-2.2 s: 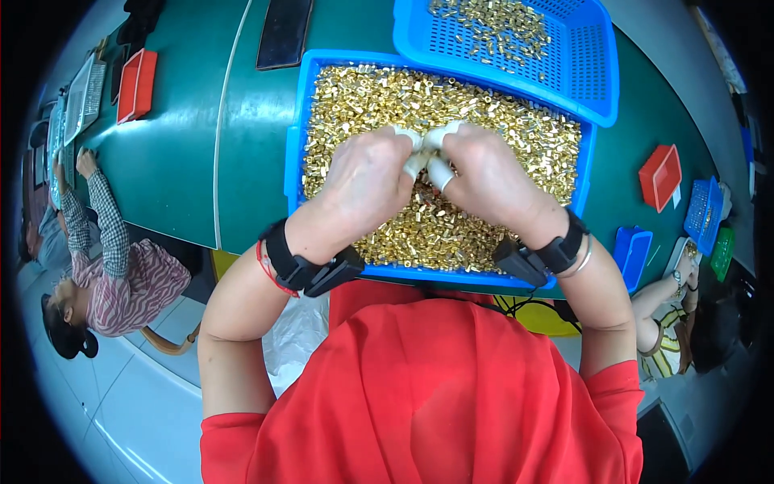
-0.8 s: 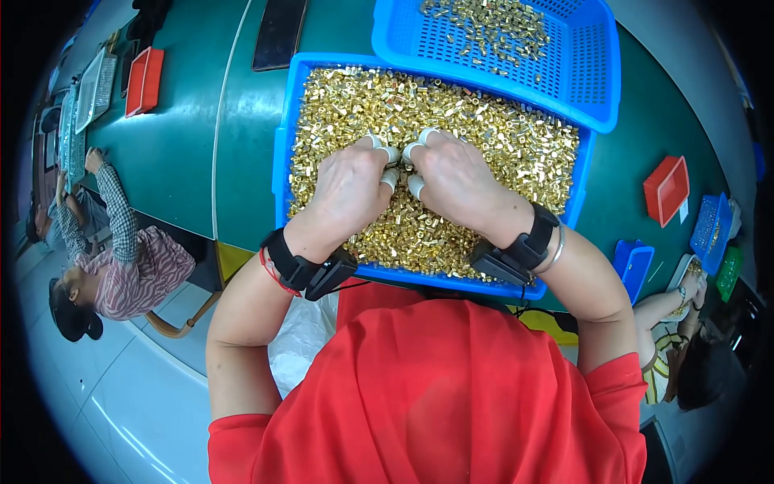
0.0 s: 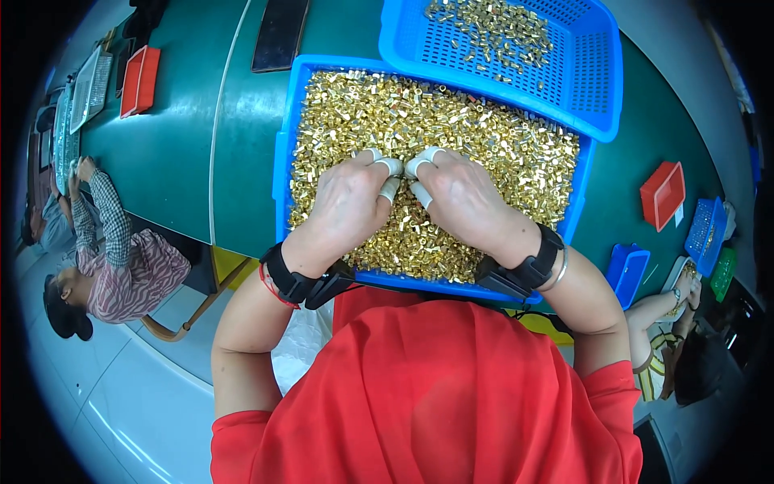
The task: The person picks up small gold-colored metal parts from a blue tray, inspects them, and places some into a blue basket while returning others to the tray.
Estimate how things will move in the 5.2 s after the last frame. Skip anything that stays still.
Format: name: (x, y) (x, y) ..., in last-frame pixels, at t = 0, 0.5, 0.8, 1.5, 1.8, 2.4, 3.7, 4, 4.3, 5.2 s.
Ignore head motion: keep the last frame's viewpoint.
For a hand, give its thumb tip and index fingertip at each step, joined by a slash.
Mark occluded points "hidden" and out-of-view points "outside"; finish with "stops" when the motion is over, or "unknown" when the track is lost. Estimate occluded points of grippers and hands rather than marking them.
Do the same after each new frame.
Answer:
small bunch of gold metal parts: hidden hidden hidden hidden hidden hidden (425, 182) (419, 183) (487, 106) hidden
left hand: (383, 183)/(392, 172) (314, 186)/(310, 168) (319, 183)/(311, 158) (349, 169)/(346, 143) (351, 169)/(348, 150) (352, 170)/(348, 162) (408, 191)/(419, 172) (409, 196)/(418, 163) (362, 182)/(362, 150) (311, 178)/(319, 169)
right hand: (420, 187)/(421, 178) (533, 58)/(535, 35) (382, 157)/(369, 135) (380, 159)/(374, 132) (380, 163)/(374, 139) (381, 165)/(376, 144) (428, 188)/(411, 175) (428, 187)/(410, 181) (505, 100)/(479, 90) (362, 159)/(355, 145)

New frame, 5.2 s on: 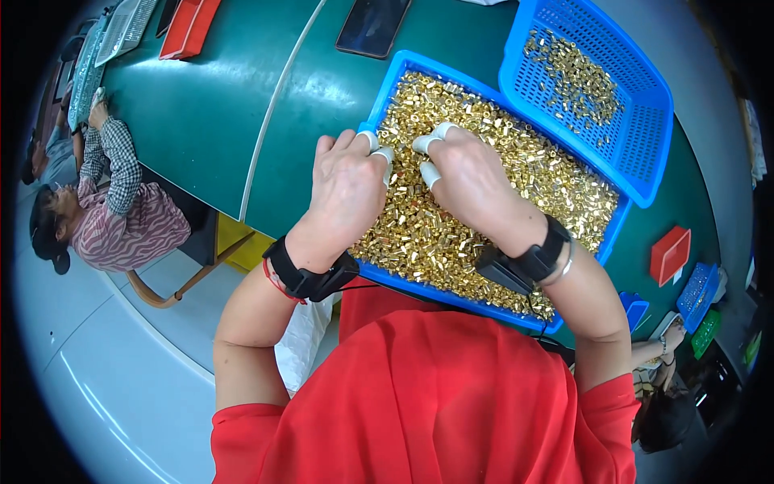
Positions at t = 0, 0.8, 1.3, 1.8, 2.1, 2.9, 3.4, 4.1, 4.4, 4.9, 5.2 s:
small bunch of gold metal parts: hidden (402, 165) (412, 170) (438, 203) (450, 213) (452, 217) (622, 145) hidden hidden hidden hidden
left hand: (370, 175)/(379, 168) (371, 170)/(382, 164) (387, 177)/(396, 165) (418, 212)/(422, 202) (436, 227)/(442, 208) (422, 218)/(425, 199) (371, 182)/(376, 171) (400, 180)/(416, 168) (394, 168)/(407, 161) (398, 167)/(404, 163) (427, 150)/(432, 148)
right hand: (428, 170)/(424, 154) (414, 175)/(419, 164) (417, 183)/(419, 170) (440, 193)/(419, 183) (456, 205)/(432, 196) (468, 212)/(447, 202) (627, 123)/(611, 117) (447, 185)/(445, 169) (440, 178)/(443, 171) (428, 178)/(438, 172) (472, 158)/(479, 145)

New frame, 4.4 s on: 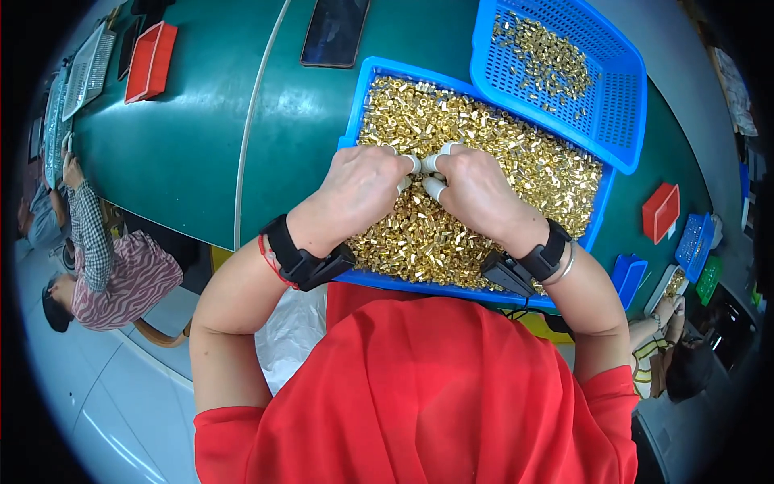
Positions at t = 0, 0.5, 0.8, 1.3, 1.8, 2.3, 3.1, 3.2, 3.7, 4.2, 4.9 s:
left hand: (385, 183)/(398, 172) (389, 180)/(394, 175) (420, 160)/(424, 157) (445, 219)/(454, 208) (421, 224)/(425, 219) (432, 231)/(426, 228) (513, 160)/(522, 139) (543, 143)/(552, 118) (463, 237)/(466, 227) (467, 238)/(467, 229) (461, 233)/(455, 229)
right hand: (435, 184)/(436, 175) (422, 187)/(432, 178) (468, 161)/(473, 146) (483, 223)/(480, 206) (458, 235)/(466, 229) (457, 239)/(467, 232) (525, 158)/(541, 140) (563, 131)/(577, 110) (495, 244)/(495, 232) (483, 244)/(488, 235) (492, 235)/(494, 227)

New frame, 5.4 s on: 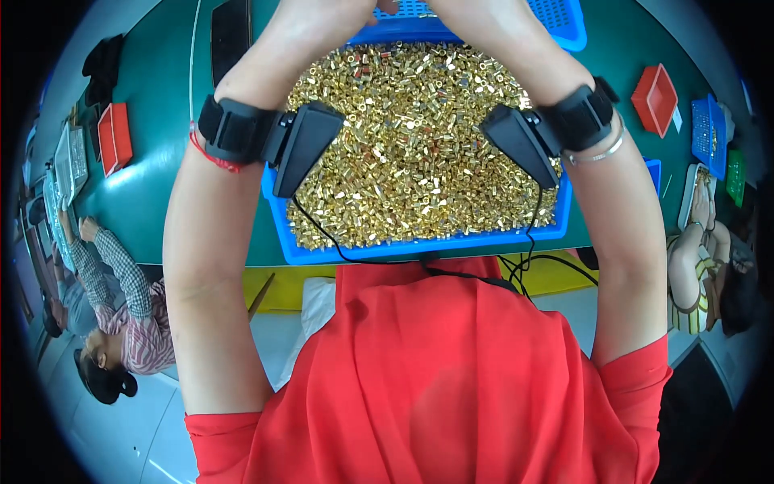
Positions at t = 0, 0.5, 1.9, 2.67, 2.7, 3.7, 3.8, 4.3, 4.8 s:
small bunch of gold metal parts: hidden hidden hidden (471, 182) (471, 182) (474, 150) (477, 141) (454, 8) (473, 30)
left hand: outside (408, 155)/(422, 139) (463, 186)/(471, 165) (462, 185)/(468, 169) (462, 186)/(468, 170) (458, 152)/(473, 135) (462, 141)/(476, 122) (446, 6)/outside (464, 35)/outside
right hand: outside (526, 157)/(526, 145) (482, 193)/(488, 181) (478, 195)/(483, 180) (479, 195)/(484, 180) (476, 168)/(483, 145) (477, 156)/(484, 133) (462, 13)/outside (483, 43)/(478, 26)

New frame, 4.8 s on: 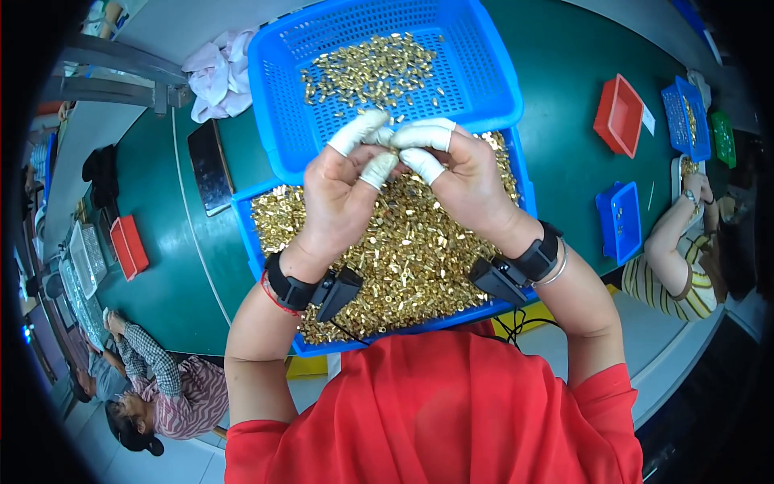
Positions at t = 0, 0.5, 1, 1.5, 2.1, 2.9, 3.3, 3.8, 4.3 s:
small bunch of gold metal parts: hidden hidden hidden hidden hidden (466, 239) (451, 251) (399, 143) (372, 98)
left hand: (386, 157)/(376, 109) (315, 105)/(310, 76) (450, 245)/(454, 234) (453, 245)/(456, 229) (454, 241)/(456, 225) (451, 244)/(453, 234) (433, 256)/(437, 246) (383, 159)/(383, 142) (365, 117)/(356, 97)
right hand: (407, 156)/(398, 140) (515, 210)/(513, 197) (487, 246)/(484, 232) (478, 244)/(479, 231) (478, 242)/(479, 227) (477, 248)/(477, 234) (460, 263)/(462, 246) (412, 159)/(410, 139) (392, 120)/(383, 101)

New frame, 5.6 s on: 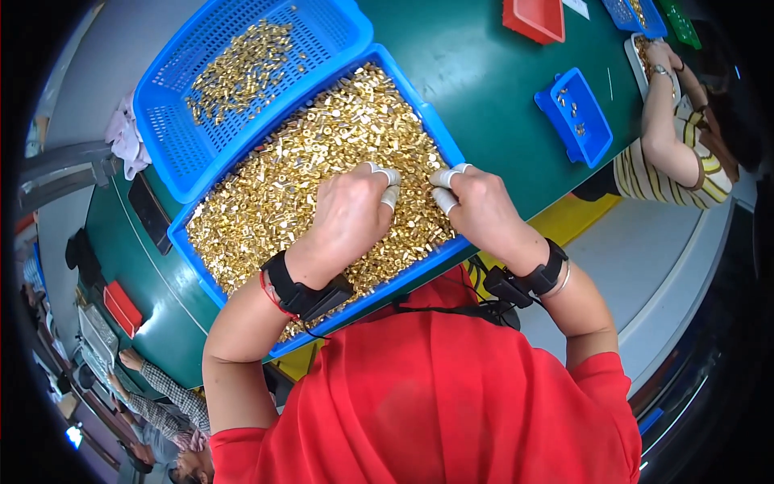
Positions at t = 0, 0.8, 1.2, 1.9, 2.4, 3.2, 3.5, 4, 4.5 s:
left hand: (388, 192)/(393, 179) (394, 197)/(394, 188) (394, 203)/(391, 196) (395, 201)/(391, 202) (243, 96)/(232, 81) (415, 211)/(419, 200) (412, 208)/(416, 195) (416, 215)/(408, 210) (415, 214)/(406, 210)
right hand: (442, 191)/(435, 177) (436, 196)/(431, 190) (433, 200)/(435, 194) (423, 198)/(433, 198) (257, 88)/(259, 65) (455, 223)/(452, 203) (450, 220)/(451, 209) (450, 221)/(453, 216) (451, 217)/(449, 211)

